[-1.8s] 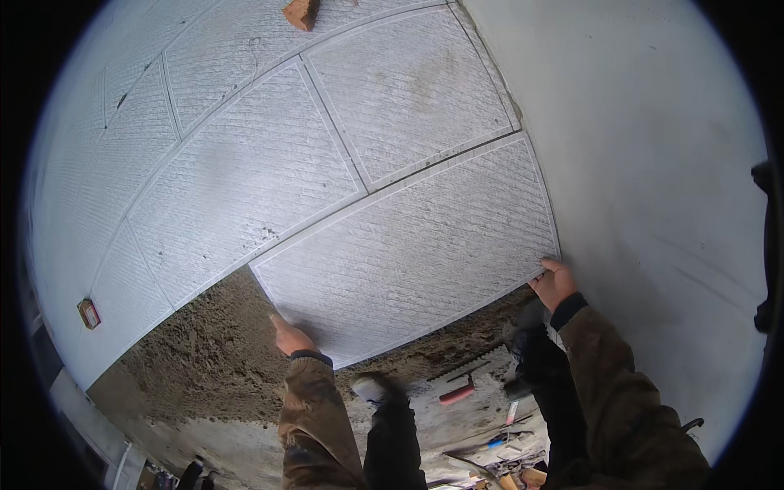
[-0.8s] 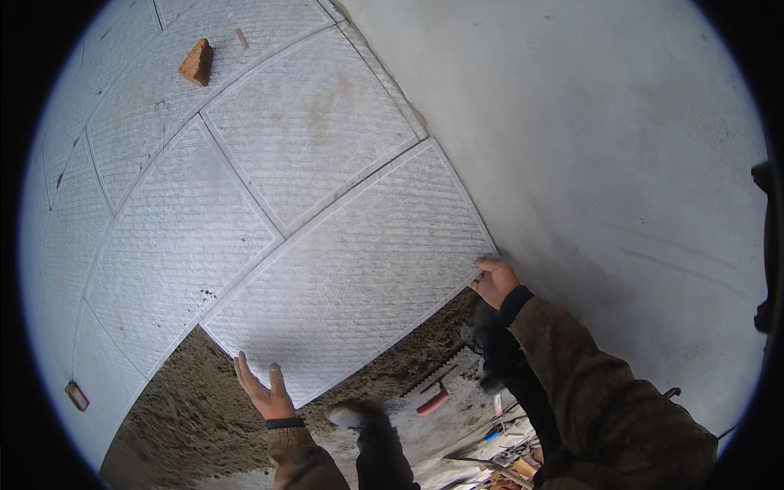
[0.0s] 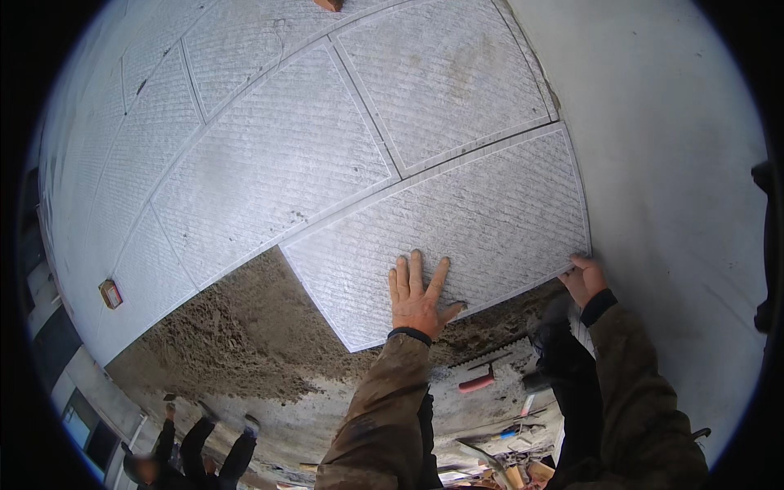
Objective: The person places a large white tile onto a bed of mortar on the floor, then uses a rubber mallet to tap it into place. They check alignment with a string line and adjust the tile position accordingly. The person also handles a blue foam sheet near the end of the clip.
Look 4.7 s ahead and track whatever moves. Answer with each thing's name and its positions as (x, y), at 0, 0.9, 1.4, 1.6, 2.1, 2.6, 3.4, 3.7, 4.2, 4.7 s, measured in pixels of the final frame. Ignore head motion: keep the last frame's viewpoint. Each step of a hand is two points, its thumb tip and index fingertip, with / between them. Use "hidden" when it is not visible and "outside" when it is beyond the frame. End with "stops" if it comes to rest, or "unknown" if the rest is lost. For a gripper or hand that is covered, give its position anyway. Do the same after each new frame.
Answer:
left hand: (458, 306)/(446, 261) (402, 292)/(372, 262) (364, 301)/(311, 300) unknown
right hand: (573, 253)/(564, 244) (568, 268)/(566, 273) (569, 257)/(565, 256) (571, 258)/(566, 257) (568, 255)/(563, 255) (570, 252)/(569, 260) (558, 364)/(556, 366) (618, 430)/(623, 414) unknown

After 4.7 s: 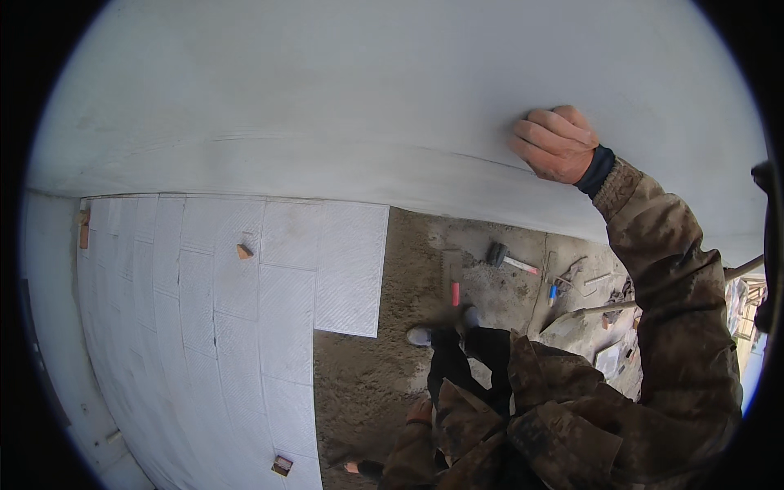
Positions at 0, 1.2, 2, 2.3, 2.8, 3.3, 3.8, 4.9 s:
rubber mallet with wooden handle: (510, 260) (510, 260) (513, 293) (521, 297) (457, 247) (385, 230) (378, 228) (369, 221)
left hand: (433, 404)/(430, 399) (441, 387)/(434, 383) (448, 375)/(443, 372) (453, 367)/(444, 363) (433, 306)/(416, 299) (394, 265)/(377, 255) unknown
right hand: (532, 146)/(516, 140) (518, 275)/(523, 264) (523, 315)/(528, 311) (541, 319)/(546, 313) (480, 264)/(480, 258) (410, 239)/(400, 228) (395, 239)/(386, 229) (388, 233)/(376, 222)

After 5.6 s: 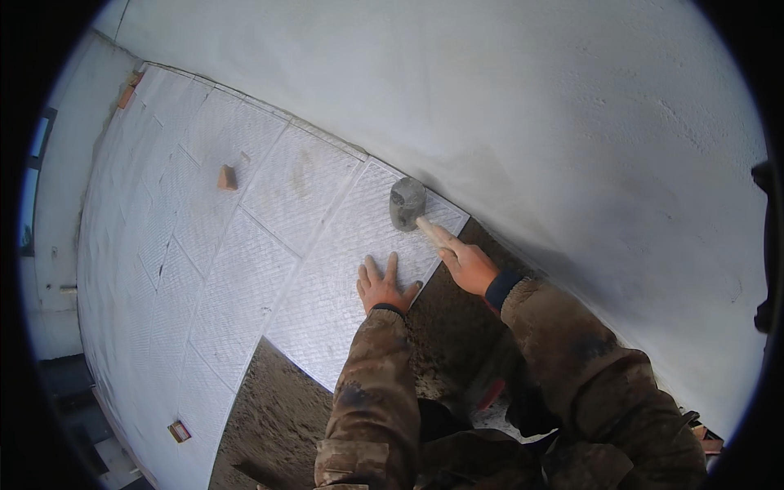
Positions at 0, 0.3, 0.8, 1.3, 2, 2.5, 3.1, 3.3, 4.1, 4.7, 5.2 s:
rubber mallet with wooden handle: (423, 224) (424, 229) (426, 228) (432, 223) (427, 237) (417, 242) (368, 298) (376, 299) (427, 285) (412, 285) (415, 284)
right hand: (441, 251)/(437, 226) (437, 256)/(434, 227) (443, 252)/(440, 223) (449, 251)/(446, 229) (448, 263)/(443, 239) (442, 266)/(430, 241) (401, 314)/(382, 294) (407, 314)/(389, 296) (459, 307)/(441, 285) (442, 305)/(423, 280) (438, 306)/(425, 281)

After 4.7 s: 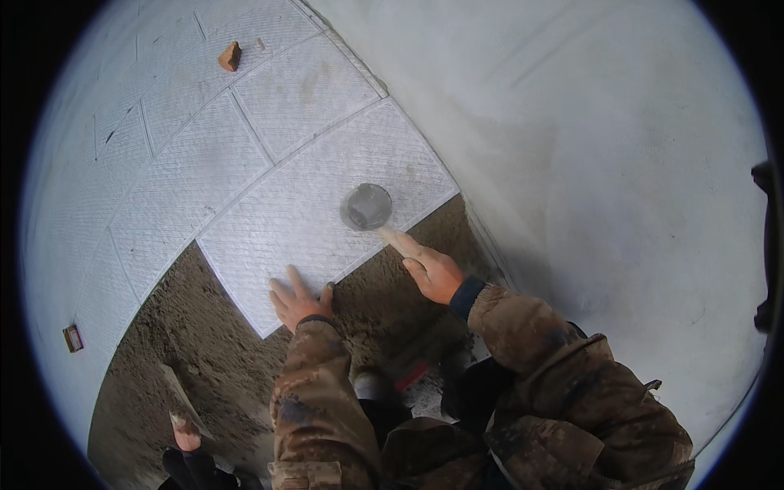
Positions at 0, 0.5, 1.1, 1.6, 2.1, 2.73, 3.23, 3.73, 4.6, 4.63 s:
rubber mallet with wooden handle: (387, 233) (389, 233) (386, 230) (356, 224) (332, 253) (350, 256) (369, 254) stops
right hand: (410, 264)/(401, 232) (405, 264)/(399, 234) (407, 261)/(401, 231) (383, 258)/(374, 227) (357, 276)/(342, 247) (381, 284)/(368, 256) (393, 283)/(383, 258) (392, 283)/(384, 255) (394, 282)/(392, 256) (395, 282)/(392, 255)

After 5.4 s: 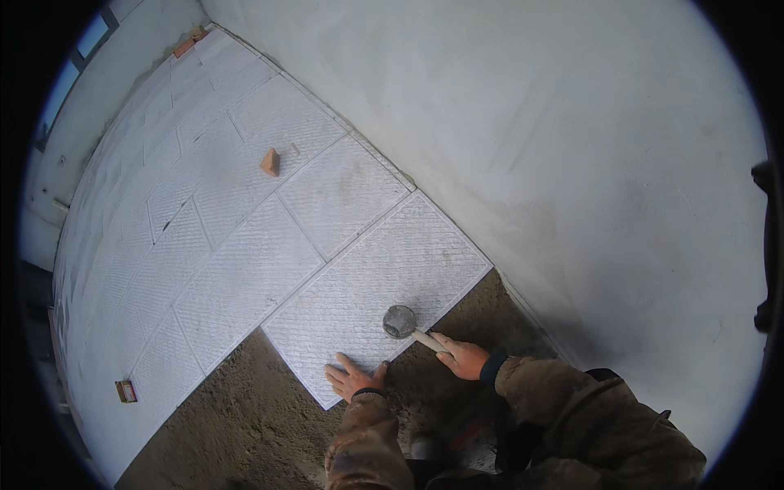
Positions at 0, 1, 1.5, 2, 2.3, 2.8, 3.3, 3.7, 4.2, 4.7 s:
rubber mallet with wooden handle: (416, 334) (418, 329) (441, 308) (452, 288) (454, 287) (438, 274) (455, 280) (458, 294) (455, 293) (447, 289)
left hand: (387, 367)/(336, 356) (406, 360)/(369, 343) (417, 346)/(386, 322) (421, 344)/(395, 317) stops
right hand: (440, 357)/(436, 333) (442, 349)/(438, 328) (465, 336)/(458, 310) (469, 317)/(467, 293) (467, 314)/(466, 290) (456, 302)/(456, 278) (469, 312)/(468, 287) (471, 323)/(469, 298) (470, 322)/(469, 298) (461, 317)/(459, 294)

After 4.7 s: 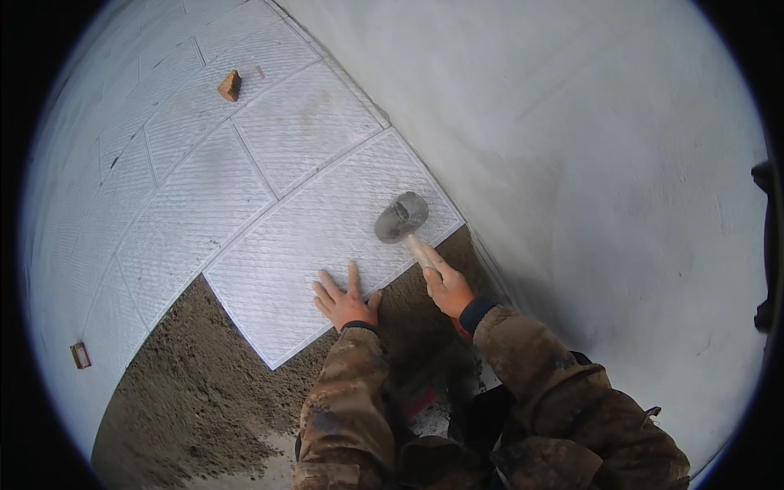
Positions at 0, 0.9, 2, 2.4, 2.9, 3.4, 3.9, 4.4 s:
rubber mallet with wooden handle: (412, 240) (422, 230) (466, 257) (468, 257) (471, 254) (472, 254) (471, 261) (360, 264)
left hand: (378, 297)/(353, 264) (356, 298)/(329, 274) (340, 325)/(296, 299) (336, 323)/(295, 299) (274, 329)/(249, 341) (291, 327)/(254, 346) (339, 320)/(289, 304) (364, 318)/(313, 292)
right hand: (425, 273)/(424, 248) (435, 258)/(433, 237) (487, 287)/(483, 262) (486, 285)/(482, 260) (489, 281)/(483, 258) (490, 281)/(485, 259) (490, 288)/(485, 263) (386, 288)/(373, 261)

